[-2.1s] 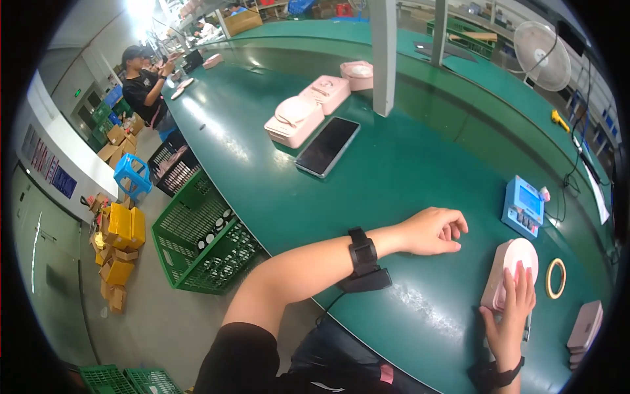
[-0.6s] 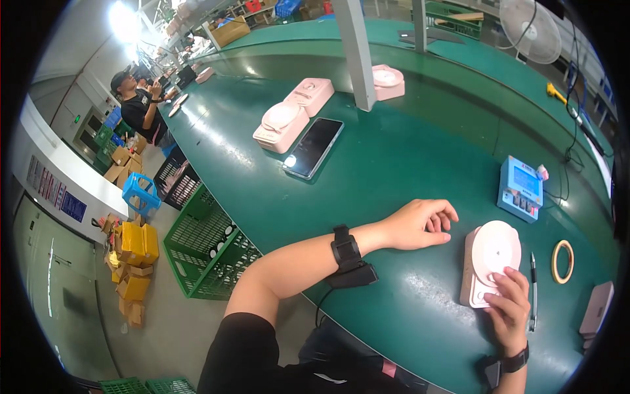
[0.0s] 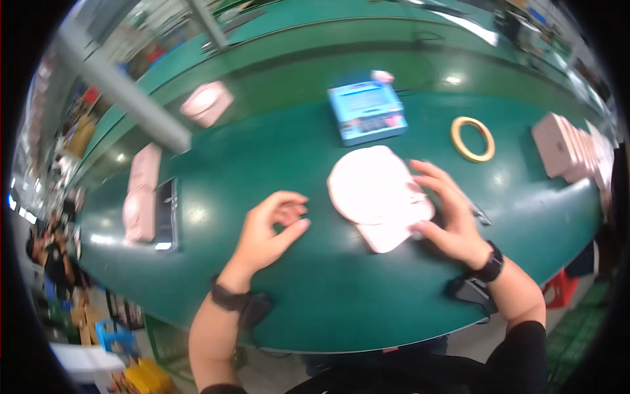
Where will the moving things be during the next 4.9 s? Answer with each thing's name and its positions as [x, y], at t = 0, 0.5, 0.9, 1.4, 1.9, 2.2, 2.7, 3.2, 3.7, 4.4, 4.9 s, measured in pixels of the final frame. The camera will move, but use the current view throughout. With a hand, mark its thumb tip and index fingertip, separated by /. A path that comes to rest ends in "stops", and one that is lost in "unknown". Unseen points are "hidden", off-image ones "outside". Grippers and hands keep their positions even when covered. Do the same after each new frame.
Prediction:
pink record-player-shaped speaker: [379, 197] [379, 201] [383, 201] [382, 203] [376, 198] [376, 196] [368, 201] [364, 203] [400, 190] [452, 134] [538, 135]
pink record-player-shaped speaker: [207, 103] [207, 103] [207, 103] [207, 103] [207, 103] [207, 103] [312, 80] [279, 59] [332, 156] [310, 173] [287, 180]
left hand: [304, 225]/[302, 202] [303, 224]/[301, 202] [306, 227]/[305, 204] [307, 230]/[304, 207] [306, 228]/[303, 204] [308, 222]/[305, 192] [304, 92]/[332, 63] [289, 69]/[273, 25] [322, 164]/[287, 134] [304, 210]/[287, 142] [297, 215]/[283, 145]
right hand: [414, 225]/[415, 179] [411, 220]/[407, 177] [413, 224]/[410, 176] [416, 222]/[410, 173] [401, 267]/[393, 245] [390, 262]/[395, 243] [390, 260]/[391, 245] [386, 263]/[388, 251] [410, 242]/[418, 227] [460, 182]/[481, 165] [549, 141]/[554, 132]

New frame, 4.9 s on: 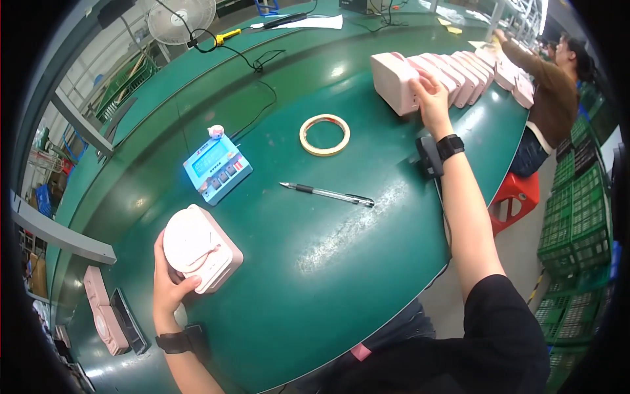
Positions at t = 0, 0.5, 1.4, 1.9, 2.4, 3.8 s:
pink record-player-shaped speaker: [202, 248] [202, 245] [177, 270] [176, 268] [175, 264] [198, 244]
black and clear gel pen: [328, 194] [328, 194] [328, 194] [311, 180] [307, 175] [352, 156]
left hand: [197, 279]/[168, 228] [199, 276]/[169, 227] [211, 266]/[178, 223] [211, 268]/[178, 223] [198, 266]/[170, 223] [173, 265]/[162, 229]
right hand: [409, 81]/[412, 70] [405, 83]/[414, 64] [306, 167]/[285, 140] [315, 182]/[293, 163] [315, 175]/[299, 160] [315, 151]/[309, 136]

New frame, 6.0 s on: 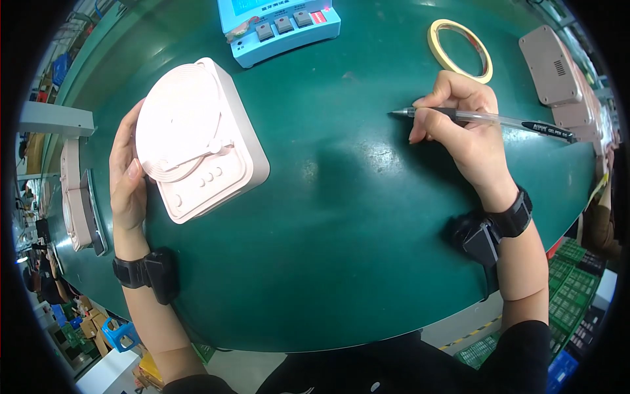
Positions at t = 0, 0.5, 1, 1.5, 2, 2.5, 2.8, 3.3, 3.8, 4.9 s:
black and clear gel pen: [482, 118] [494, 120] [491, 108] [465, 128] [460, 130] [462, 131] [464, 131] [463, 135] [469, 141] [473, 128]
left hand: [135, 162]/[147, 101] [138, 164]/[152, 101] [140, 160]/[152, 96] [141, 165]/[152, 100] [140, 167]/[150, 101] [146, 165]/[150, 99] stops
right hand: [424, 113]/[428, 114] [435, 106]/[451, 115] [425, 100]/[427, 100] [415, 112]/[396, 103] [413, 116]/[393, 108] [411, 116]/[395, 108] [416, 118]/[399, 110] [415, 122]/[398, 114] [413, 130]/[399, 126] [417, 120]/[407, 119]

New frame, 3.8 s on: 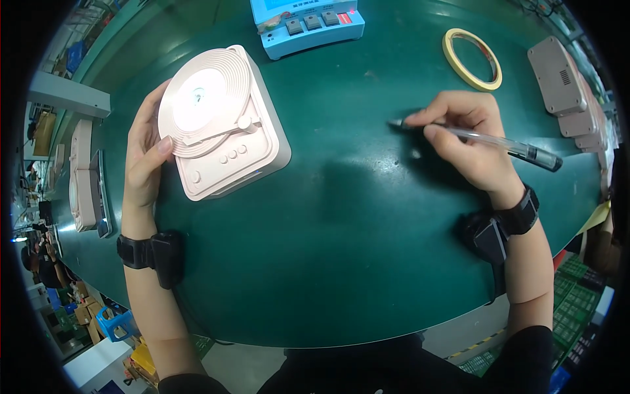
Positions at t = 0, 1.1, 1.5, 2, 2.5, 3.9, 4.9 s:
pink record-player-shaped speaker: hidden hidden [222, 122] [237, 143] [239, 142] stops
black and clear gel pen: [478, 138] [483, 124] [488, 126] [485, 127] [482, 123] [482, 123] [475, 97]
right hand: [427, 126]/[414, 122] [431, 117]/[421, 116] [438, 116]/[424, 112] [433, 111]/[420, 105] [432, 108]/[418, 103] [430, 102]/[420, 93] [470, 74]/[439, 77]

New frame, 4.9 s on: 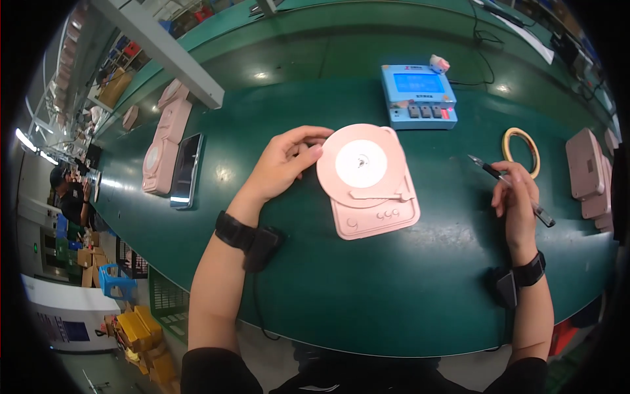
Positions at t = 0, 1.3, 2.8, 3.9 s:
pink record-player-shaped speaker: [369, 180] [372, 185] [405, 200] [425, 216]
black and clear gel pen: [512, 187] [504, 156] stops
left hand: [323, 148]/[331, 135] [325, 197]/[334, 136] [340, 176]/[352, 153] [349, 187]/[360, 157]
right hand: [514, 169]/[494, 167] [513, 179]/[500, 142] [443, 252]/[446, 195] [461, 241]/[448, 171]

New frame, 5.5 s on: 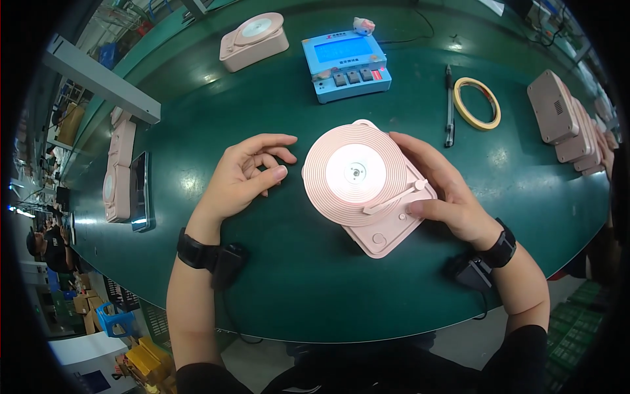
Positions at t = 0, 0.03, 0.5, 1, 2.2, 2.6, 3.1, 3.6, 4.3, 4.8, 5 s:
pink record-player-shaped speaker: [368, 187] [367, 187] [367, 187] [367, 187] [366, 186] [362, 192] [382, 186] [358, 191] [365, 192] stops
pink record-player-shaped speaker: [253, 42] [253, 42] [253, 42] [253, 42] [253, 42] [253, 42] [420, 25] outside [272, 128] stops
right hand: [415, 212]/[392, 134] [417, 212]/[392, 134] [415, 214]/[398, 126] [414, 218]/[396, 132] [424, 208]/[386, 139] [409, 214]/[376, 154] [412, 212]/[375, 167] [405, 206]/[369, 163] [416, 212]/[376, 163] [421, 214]/[380, 164] [423, 213]/[383, 162]

